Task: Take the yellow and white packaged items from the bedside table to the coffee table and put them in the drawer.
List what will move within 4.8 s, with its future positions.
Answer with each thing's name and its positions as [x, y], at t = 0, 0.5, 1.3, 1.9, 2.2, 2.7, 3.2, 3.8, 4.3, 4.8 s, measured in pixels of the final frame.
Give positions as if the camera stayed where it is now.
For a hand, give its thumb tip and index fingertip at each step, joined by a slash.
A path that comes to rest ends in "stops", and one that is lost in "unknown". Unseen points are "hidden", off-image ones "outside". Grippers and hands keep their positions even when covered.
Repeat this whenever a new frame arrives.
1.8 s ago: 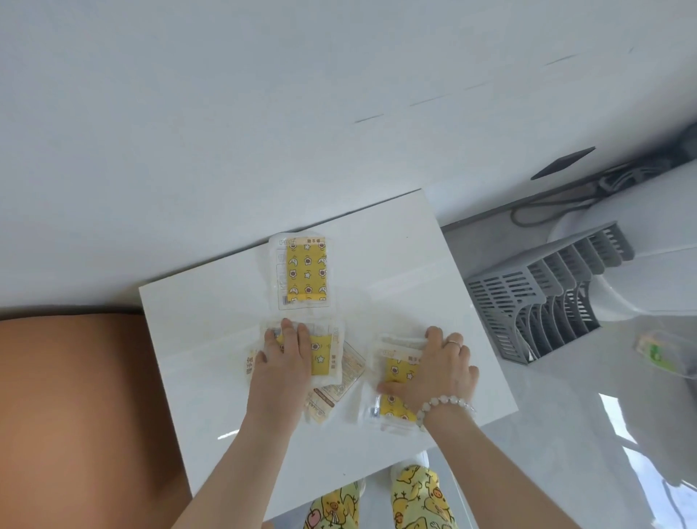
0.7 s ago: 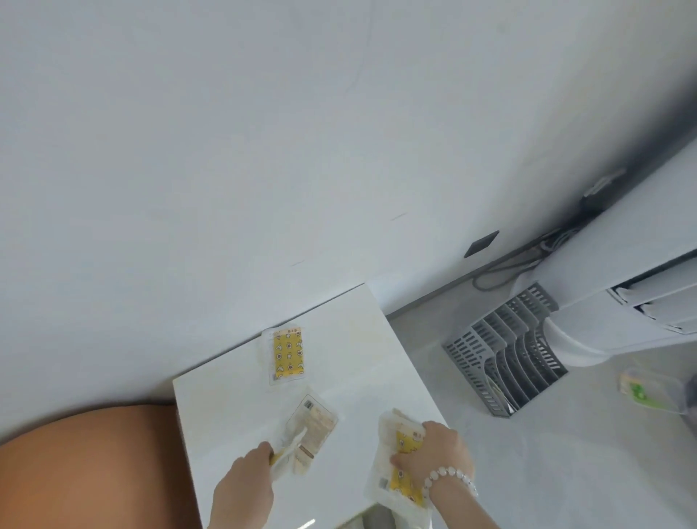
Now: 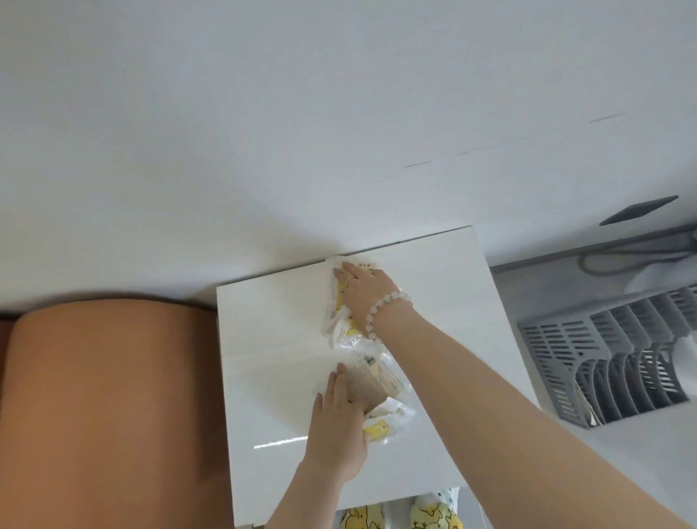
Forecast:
small bunch of yellow and white packets: [380, 424] [383, 422] [385, 423] [489, 406] [675, 429] hidden hidden hidden hidden hidden
stack of yellow and white packets: [351, 314] [394, 334] [444, 423] [621, 451] outside hidden hidden hidden hidden hidden
single yellow patterned packet: [353, 279] [432, 304] [446, 368] [636, 360] outside hidden hidden hidden hidden hidden
white packet with beige printed label: [374, 382] [376, 386] [390, 398] hidden hidden hidden hidden hidden hidden hidden
left hand: [363, 416]/[373, 384] [355, 494]/[365, 450] [379, 418]/[368, 403] [513, 411]/[489, 374] outside unknown
right hand: [356, 304]/[343, 285] [404, 314]/[399, 272] [430, 406]/[456, 406] [603, 417]/[618, 430] outside unknown

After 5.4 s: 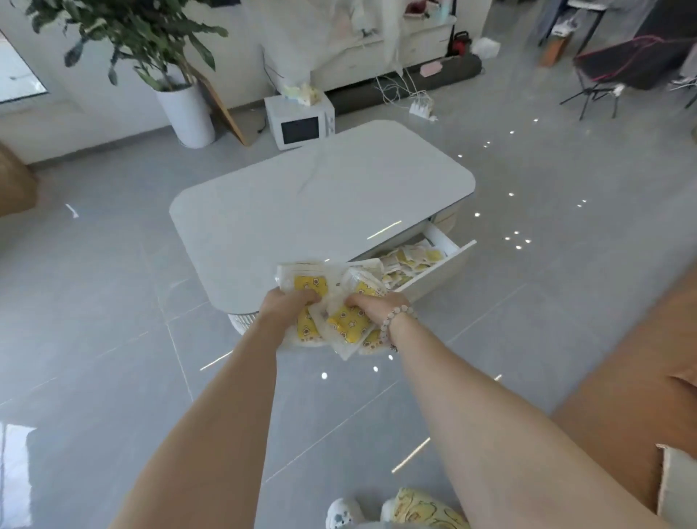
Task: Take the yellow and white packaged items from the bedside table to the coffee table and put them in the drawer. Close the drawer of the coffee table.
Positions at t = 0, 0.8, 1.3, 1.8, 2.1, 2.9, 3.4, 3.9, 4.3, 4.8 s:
small bunch of yellow and white packets: [307, 305] [403, 247] [420, 230] [407, 207] [415, 218] [412, 261] [415, 262] [413, 256] stops
stack of yellow and white packets: [352, 314] [431, 267] [439, 254] [428, 231] [434, 242] [425, 270] [431, 270] [431, 241] stops
white coffee table drawer: [419, 267] [419, 267] [419, 267] [419, 267] [419, 267] [419, 267] [419, 267] [419, 267] [419, 267] [399, 279]
left hand: [317, 295]/[313, 294] [415, 238]/[403, 241] [429, 223]/[421, 223] [414, 199]/[408, 201] [422, 214]/[418, 215] [419, 256]/[411, 260] [418, 258]/[396, 252] [411, 236]/[397, 235] [387, 249]/[373, 252] [384, 269]/[391, 293]
right hand: [343, 295]/[368, 301] [431, 240]/[441, 254] [443, 227]/[451, 243] [427, 203]/[437, 216] [434, 217]/[444, 225] [415, 255]/[424, 259] [424, 258]/[440, 246] [425, 227]/[425, 224] [428, 228]/[435, 220] [415, 256]/[418, 269]

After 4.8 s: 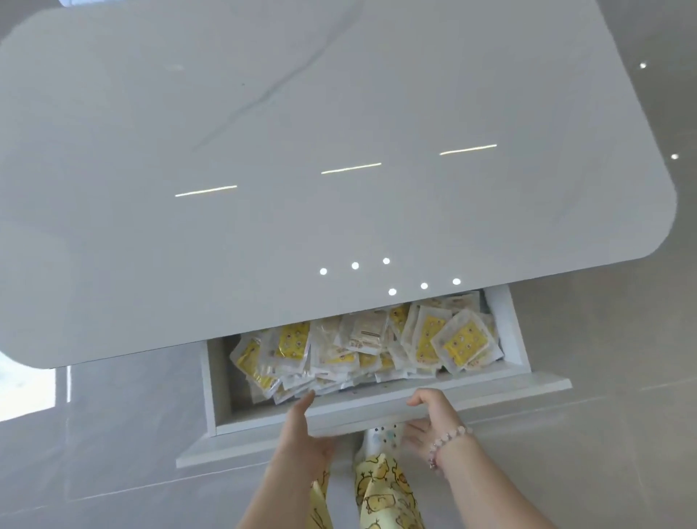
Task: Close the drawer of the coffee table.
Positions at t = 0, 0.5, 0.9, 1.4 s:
white coffee table drawer: [368, 376] [363, 351] [357, 324] hidden
left hand: [323, 390]/[322, 429] [327, 375]/[324, 380] [312, 347]/[306, 338] [305, 324]/[301, 318]
right hand: [398, 406]/[401, 407] [393, 379]/[393, 371] [386, 330]/[386, 320] [384, 302]/[378, 293]

